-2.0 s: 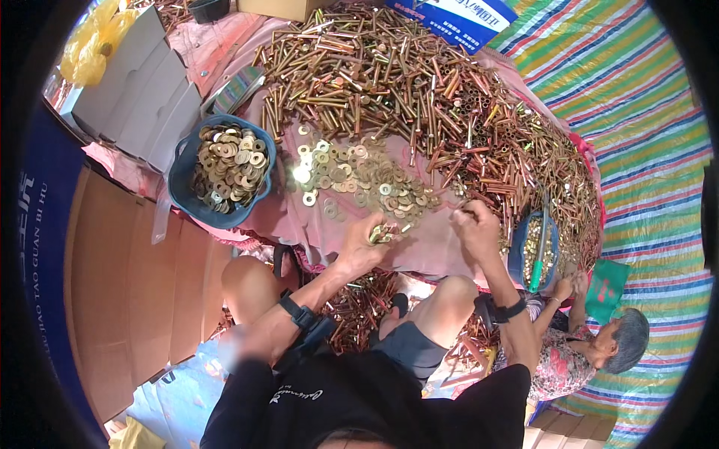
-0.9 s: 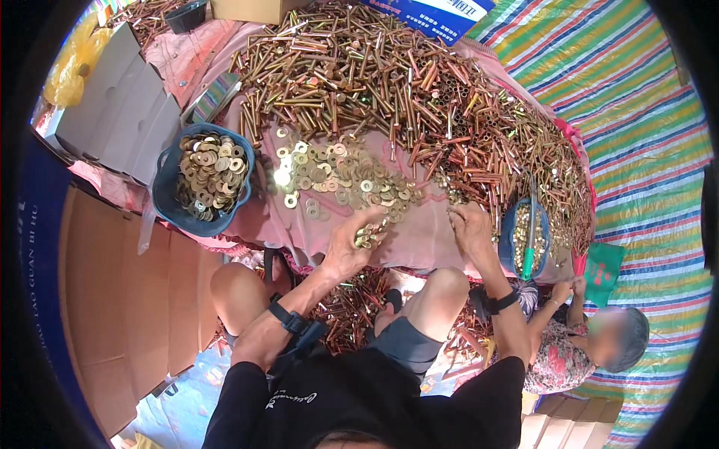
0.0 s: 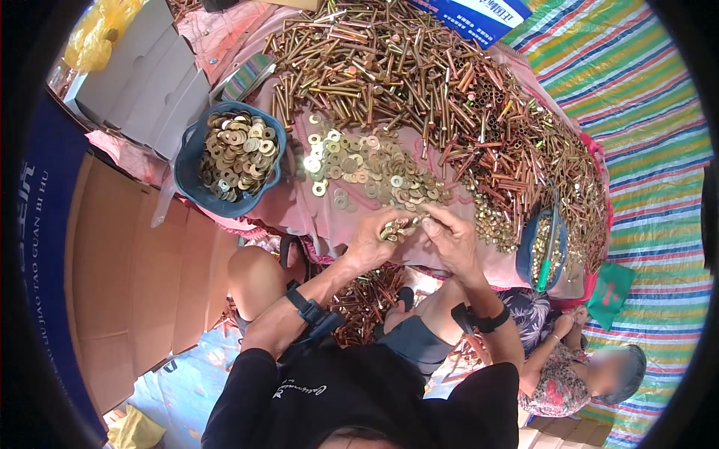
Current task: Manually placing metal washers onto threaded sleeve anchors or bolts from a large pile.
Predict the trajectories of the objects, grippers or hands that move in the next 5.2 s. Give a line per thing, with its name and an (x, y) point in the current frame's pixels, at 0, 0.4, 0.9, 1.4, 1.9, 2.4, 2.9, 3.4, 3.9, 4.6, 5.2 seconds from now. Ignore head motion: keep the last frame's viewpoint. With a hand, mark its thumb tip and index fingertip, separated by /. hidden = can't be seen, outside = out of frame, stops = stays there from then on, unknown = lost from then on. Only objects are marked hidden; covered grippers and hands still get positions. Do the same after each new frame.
bunch of brass-colored bolts: (393, 229) (394, 229) (394, 227) (389, 228) (390, 235) (381, 218) (391, 229) (392, 229) (393, 232) (400, 232) (395, 229)
copper-colored anchor sleeve: (409, 222) (410, 222) (408, 221) (404, 225) (417, 235) hidden hidden hidden hidden hidden hidden
flat metal washer: hidden hidden hidden hidden hidden hidden (435, 194) (438, 198) (416, 225) hidden hidden
left hand: (404, 236)/(415, 218) (396, 239)/(413, 220) (392, 236)/(414, 217) (402, 239)/(412, 223) (406, 249)/(411, 232) (405, 224)/(404, 215) (409, 229)/(411, 216) (413, 237)/(410, 226) (394, 239)/(406, 223) (400, 236)/(414, 216) (410, 228)/(402, 225)
right hand: (425, 224)/(419, 208) (426, 224)/(422, 206) (425, 223)/(425, 214) (417, 232)/(418, 220) (411, 241)/(423, 233) (428, 233)/(429, 232) (436, 200)/(436, 188) (449, 196)/(444, 195) (425, 220)/(421, 227) (452, 162)/(450, 153) (447, 158)/(464, 141)

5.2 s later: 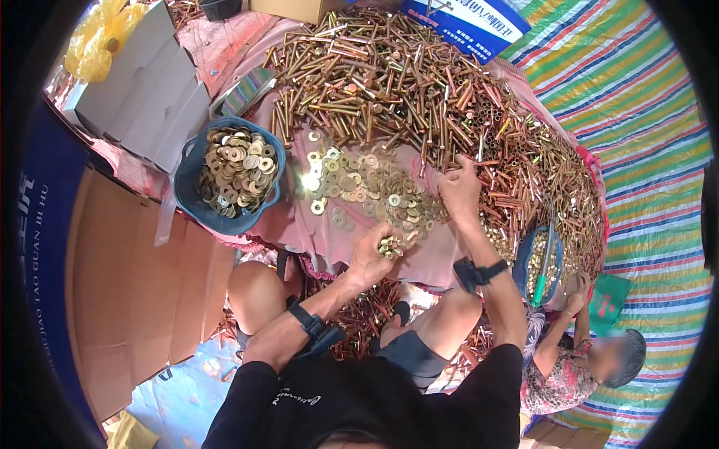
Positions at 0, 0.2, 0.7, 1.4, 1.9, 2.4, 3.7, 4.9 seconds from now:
copper-colored anchor sleeve: (454, 169) (450, 187) (433, 218) (406, 236) (404, 236) (409, 238) stops
small brass nut: hidden hidden hidden hidden (470, 220) (418, 233) (419, 230) (416, 238)
left hand: (405, 245)/(398, 243) (399, 245)/(393, 241) (401, 249)/(398, 242) (405, 247)/(408, 226) (407, 244)/(409, 228) (408, 247)/(415, 230) (405, 246)/(415, 226) (405, 249)/(412, 232)
right hand: (442, 175)/(460, 158) (439, 200)/(461, 171) (427, 229)/(441, 197) (482, 231)/(486, 228) (468, 226)/(474, 219) (423, 239)/(423, 223) (427, 236)/(424, 211) (421, 240)/(420, 227)

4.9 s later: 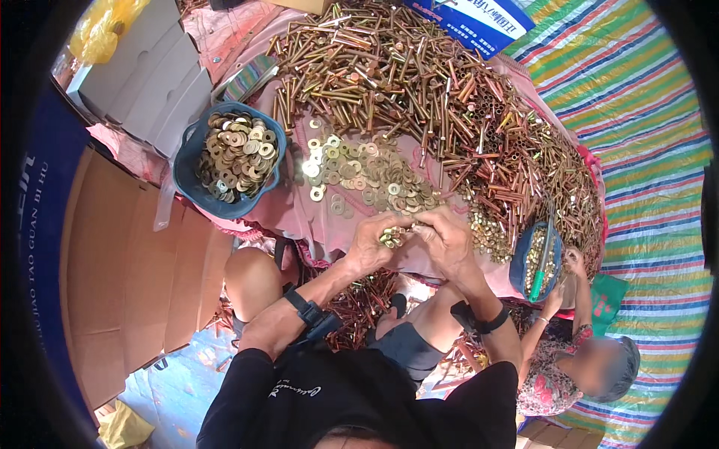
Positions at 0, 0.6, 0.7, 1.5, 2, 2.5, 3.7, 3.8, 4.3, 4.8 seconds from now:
left hand: (404, 239)/(411, 222) (400, 245)/(411, 224) (401, 246)/(411, 225) (409, 252)/(417, 232) (401, 255)/(414, 233) (404, 248)/(414, 225) (393, 242)/(408, 226) (401, 241)/(408, 227) (394, 241)/(408, 229) (391, 247)/(407, 235)
right hand: (420, 230)/(419, 216) (416, 233)/(419, 222) (412, 234)/(419, 225) (423, 211)/(421, 203) (375, 212)/(376, 201) (435, 216)/(433, 203) (418, 230)/(419, 218) (414, 231)/(419, 218) (410, 239)/(419, 234) (414, 239)/(424, 233)

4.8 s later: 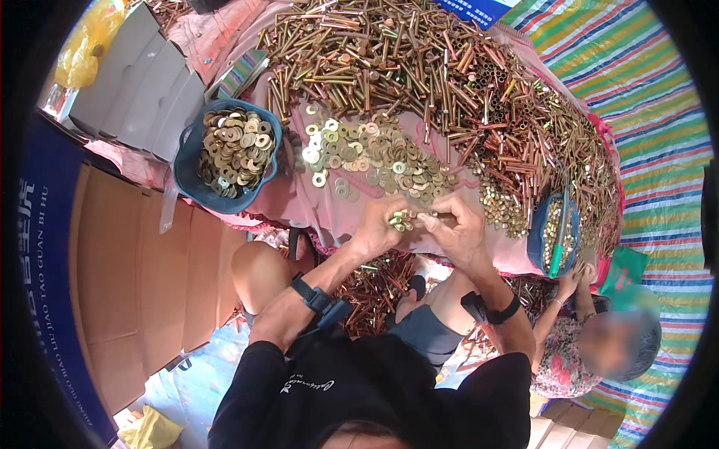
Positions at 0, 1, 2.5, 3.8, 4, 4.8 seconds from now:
copper-colored anchor sleeve: hidden hidden (441, 190) (409, 204) (408, 205) (422, 206)
small brass nut: hidden hidden hidden hidden (482, 197) (441, 200)
left hand: (403, 229)/(418, 215) (415, 214)/(411, 203) (411, 216)/(415, 195) (413, 213)/(414, 193) (411, 212)/(414, 190) (411, 221)/(424, 194)
right hand: (424, 219)/(434, 211) (439, 189)/(438, 191) (457, 175)/(456, 177) (492, 201)/(492, 199) (487, 202)/(489, 198) (446, 204)/(439, 195)

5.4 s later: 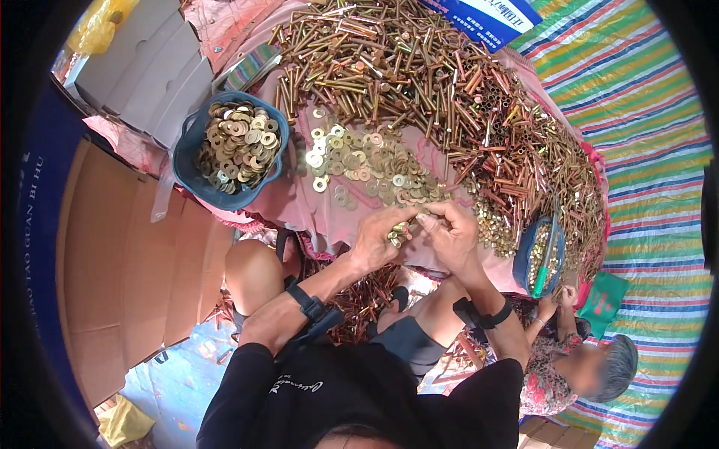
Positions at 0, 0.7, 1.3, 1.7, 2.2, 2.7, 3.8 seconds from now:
bunch of brass-colored bolts: (401, 232) (399, 233) (399, 231) (402, 233) (402, 236) (371, 217) (383, 220)
copper-colored anchor sleeve: (415, 221) (413, 224) (413, 222) (416, 226) (416, 225) (395, 214) (404, 216)
left hand: (405, 232)/(417, 209) (407, 238)/(418, 210) (400, 237)/(417, 209) (404, 238)/(422, 211) (411, 238)/(423, 213) (391, 220)/(392, 204) (405, 226)/(398, 221)
right hand: (423, 219)/(423, 209) (423, 219)/(426, 211) (425, 221)/(421, 206) (422, 221)/(428, 213) (428, 219)/(433, 207) (397, 217)/(412, 207) (405, 221)/(412, 209)

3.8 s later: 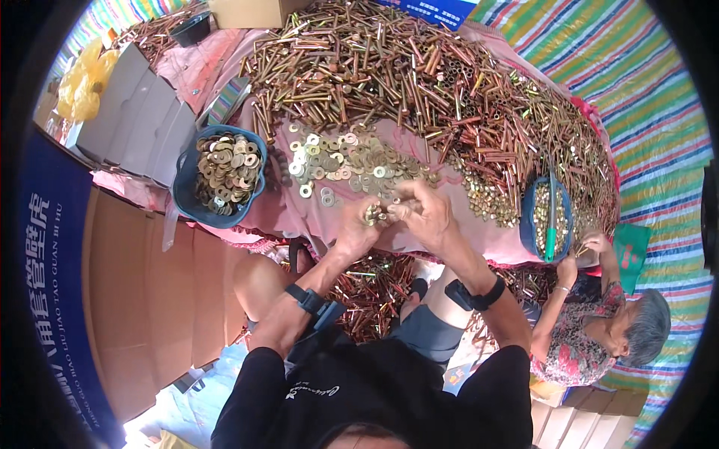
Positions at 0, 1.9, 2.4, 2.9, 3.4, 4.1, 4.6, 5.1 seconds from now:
bunch of brass-colored bolts: (375, 213) (382, 221) (394, 233) (387, 225) (390, 223) (389, 225) (392, 222) (392, 219)
flat metal washer: hidden hidden (403, 185) (407, 185) (406, 206) hidden hidden hidden
left hand: (397, 215)/(391, 212) (392, 219)/(393, 205) (401, 229)/(402, 212) (395, 230)/(399, 210) (390, 227)/(399, 208) (392, 230)/(397, 208) (390, 225)/(398, 209) (393, 222)/(397, 206)
right hand: (393, 209)/(399, 197) (410, 199)/(408, 203) (407, 187)/(407, 181) (407, 186)/(408, 186) (411, 201)/(413, 199) (402, 201)/(400, 196) (448, 150)/(452, 153) (452, 148)/(455, 158)

